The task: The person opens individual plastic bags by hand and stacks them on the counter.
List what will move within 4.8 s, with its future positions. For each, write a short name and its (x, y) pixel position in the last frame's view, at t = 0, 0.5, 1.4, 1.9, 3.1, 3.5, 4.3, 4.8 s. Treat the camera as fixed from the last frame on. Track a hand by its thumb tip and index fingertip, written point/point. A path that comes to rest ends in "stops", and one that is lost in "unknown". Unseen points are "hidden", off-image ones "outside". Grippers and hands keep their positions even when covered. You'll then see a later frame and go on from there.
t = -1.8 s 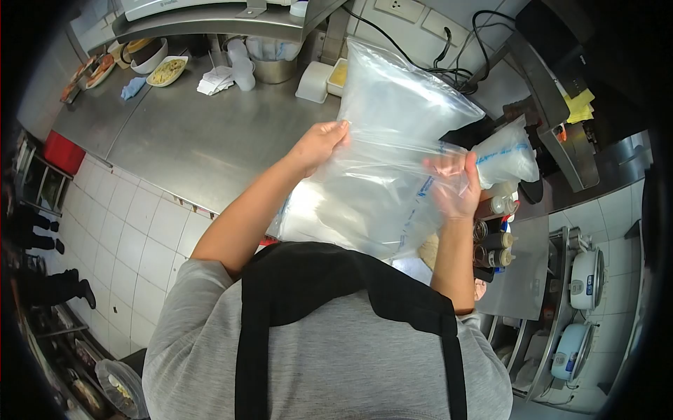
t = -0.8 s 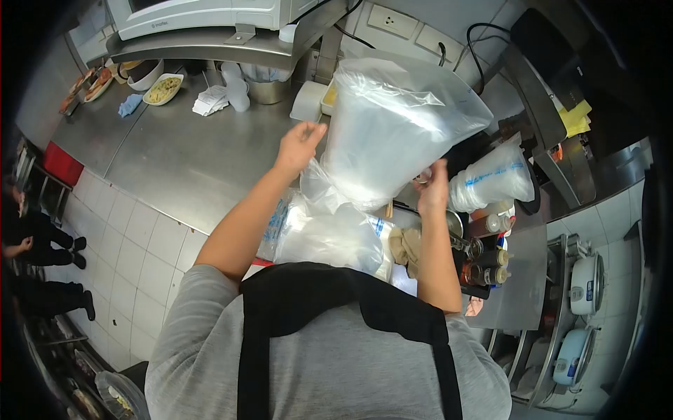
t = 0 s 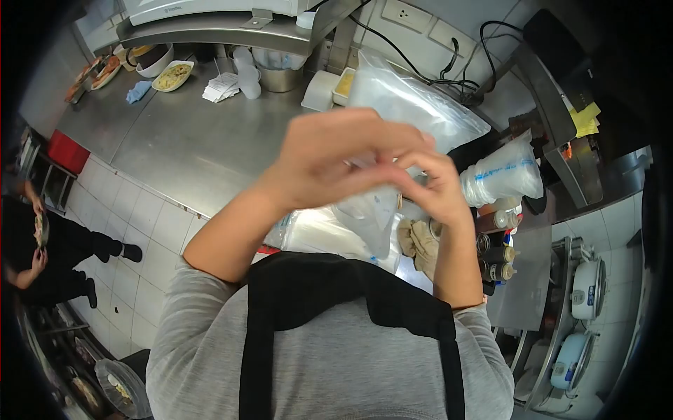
clear plastic bag: (368, 215) (373, 187) (402, 168) (407, 120) (406, 111) stops
clear plastic bag: hidden hidden hidden hidden (356, 254) (358, 235) (369, 201) (378, 206)
left hand: (399, 170)/(421, 137) (319, 131)/(316, 106) (364, 68)/(367, 72) (375, 101)/(364, 83) (339, 254)/(341, 248) (315, 203)/(314, 196) (338, 123)/(333, 118) (348, 133)/(351, 141)
right hand: (398, 186)/(392, 161) (453, 163)/(449, 160) (469, 126)/(459, 122) (449, 145)/(451, 133) (371, 258)/(375, 237) (436, 234)/(439, 232) (457, 167)/(459, 163) (466, 168)/(463, 174)

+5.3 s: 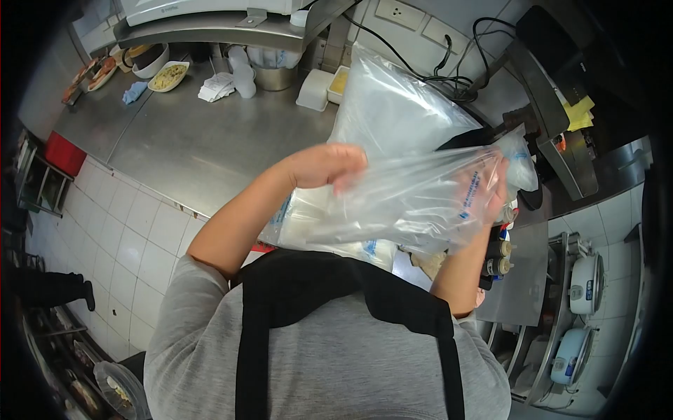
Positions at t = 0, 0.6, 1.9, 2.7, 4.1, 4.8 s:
clear plastic bag: (410, 199) (399, 129) (398, 112) (398, 112) (398, 112) hidden
clear plastic bag: hidden hidden (358, 202) (371, 208) (412, 210) (424, 151)
left hand: (360, 163)/(361, 175) (333, 130)/(338, 128) (356, 169)/(352, 130) (340, 168)/(343, 152) (390, 221)/(390, 216) (361, 76)/(367, 75)
right hand: (505, 159)/(493, 157) (403, 163)/(400, 164) (377, 213)/(389, 195) (436, 181)/(431, 175) (466, 165)/(458, 172) (473, 109)/(465, 109)

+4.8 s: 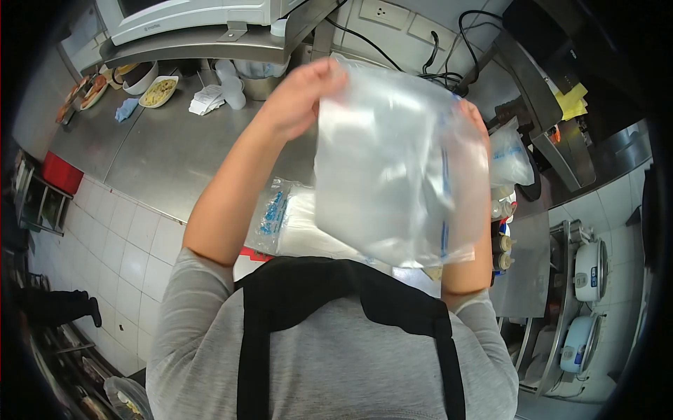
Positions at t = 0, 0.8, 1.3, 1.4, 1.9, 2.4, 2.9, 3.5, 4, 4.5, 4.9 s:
clear plastic bag: (400, 168) (376, 114) (377, 133) (377, 133) (377, 133) (377, 133) (377, 133) (377, 133) (377, 133) (377, 133) hidden
clear plastic bag: hidden hidden hidden hidden (336, 230) (348, 230) (342, 236) (374, 221) (363, 207) (398, 194) (372, 135)
beige cloth: (428, 252) (428, 252) (411, 236) (414, 242) (417, 263) stops
left hand: (342, 84)/(349, 82) (351, 165)/(337, 133) (309, 205)/(309, 190) (315, 212)/(316, 198) (316, 220)/(318, 205) (323, 234)/(330, 199) (311, 206)/(312, 198) (347, 156)/(329, 162) (330, 121)/(338, 136) (336, 153)/(334, 160) (315, 137)/(319, 140)
right hand: (462, 107)/(454, 107) (391, 153)/(400, 141) (414, 251)/(418, 239) (426, 242)/(428, 239) (373, 235)/(378, 218) (370, 250)/(378, 220) (402, 237)/(400, 229) (479, 204)/(482, 196) (451, 159)/(443, 175) (498, 141)/(489, 146) (402, 155)/(395, 154)

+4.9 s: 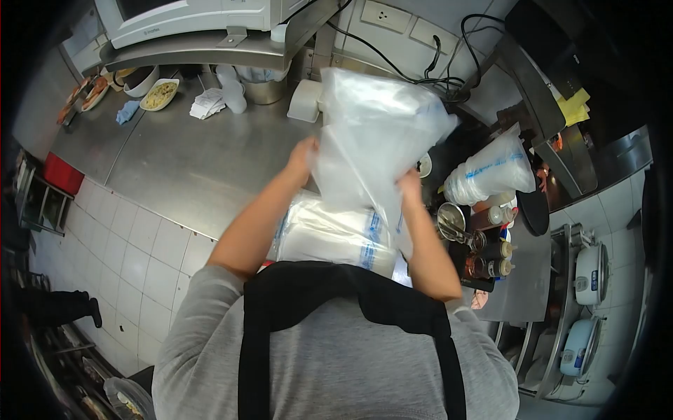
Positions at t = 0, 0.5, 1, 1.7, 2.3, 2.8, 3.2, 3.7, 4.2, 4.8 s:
clear plastic bag: (373, 142) (380, 125) (379, 128) (379, 128) (379, 128) (379, 128) hidden hidden hidden hidden
clear plastic bag: hidden (337, 224) (335, 231) (347, 226) (362, 232) (399, 223) (410, 174) (381, 133) (378, 128) (387, 125)
left hand: (316, 143)/(320, 145) (349, 161)/(337, 135) (311, 217)/(310, 210) (311, 173)/(302, 167) (322, 177)/(327, 192) (353, 125)/(382, 131) (354, 59)/(358, 80) (326, 129)/(322, 127) (337, 154)/(327, 127) (310, 176)/(309, 162)
right hand: (404, 161)/(397, 160) (412, 161)/(400, 150) (382, 229)/(382, 217) (416, 208)/(416, 196) (443, 200)/(432, 205) (473, 166)/(471, 168) (487, 118)/(480, 114) (423, 151)/(416, 148) (414, 160)/(415, 140) (378, 208)/(404, 187)

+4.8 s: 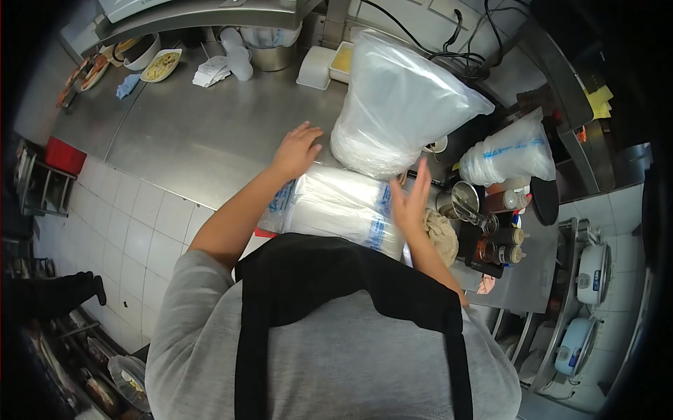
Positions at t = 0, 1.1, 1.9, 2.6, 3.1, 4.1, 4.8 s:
clear plastic bag: hidden (350, 218) (369, 192) (363, 171) (382, 203) (402, 86) (420, 82)
clear plastic bag: hidden hidden hidden hidden hidden (360, 192) (375, 179)
left hand: (319, 145)/(319, 130) (309, 187)/(307, 180) (333, 110)/(334, 119) (325, 120)/(323, 125) (345, 146)/(345, 156) (339, 108)/(336, 117) (392, 144)/(393, 115)
right hand: (392, 182)/(420, 162) (428, 217)/(431, 208) (463, 168)/(469, 166) (438, 185)/(436, 174) (482, 164)/(465, 168) (435, 132)/(427, 129) (409, 148)/(427, 111)

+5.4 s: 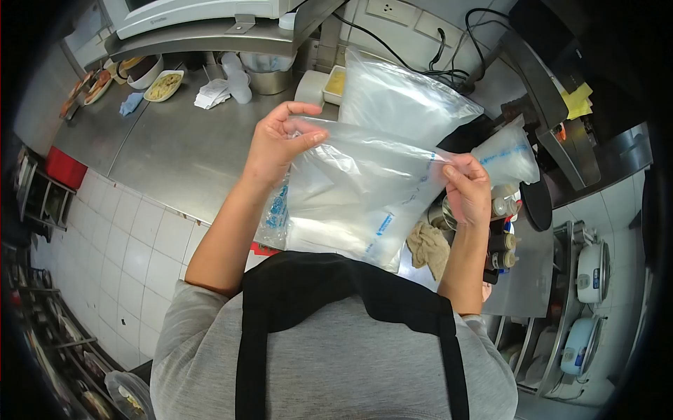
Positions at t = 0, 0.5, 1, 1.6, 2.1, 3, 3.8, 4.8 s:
clear plastic bag: (360, 189) (364, 217) (409, 154) (393, 120) stops
clear plastic bag: hidden hidden hidden hidden hidden (354, 226) (347, 227) (379, 197)
left hand: (321, 136)/(318, 114) (400, 191)/(400, 181) (346, 70)/(351, 77) (350, 77)/(352, 79) (367, 120)/(355, 94) (341, 240)/(350, 218) (309, 190)/(309, 181) (322, 134)/(322, 139)
right hand: (449, 167)/(447, 162) (425, 164)/(419, 183) (499, 120)/(485, 123) (453, 129)/(454, 116) (420, 131)/(445, 120) (365, 237)/(370, 229) (404, 212)/(405, 189) (465, 200)/(467, 202)

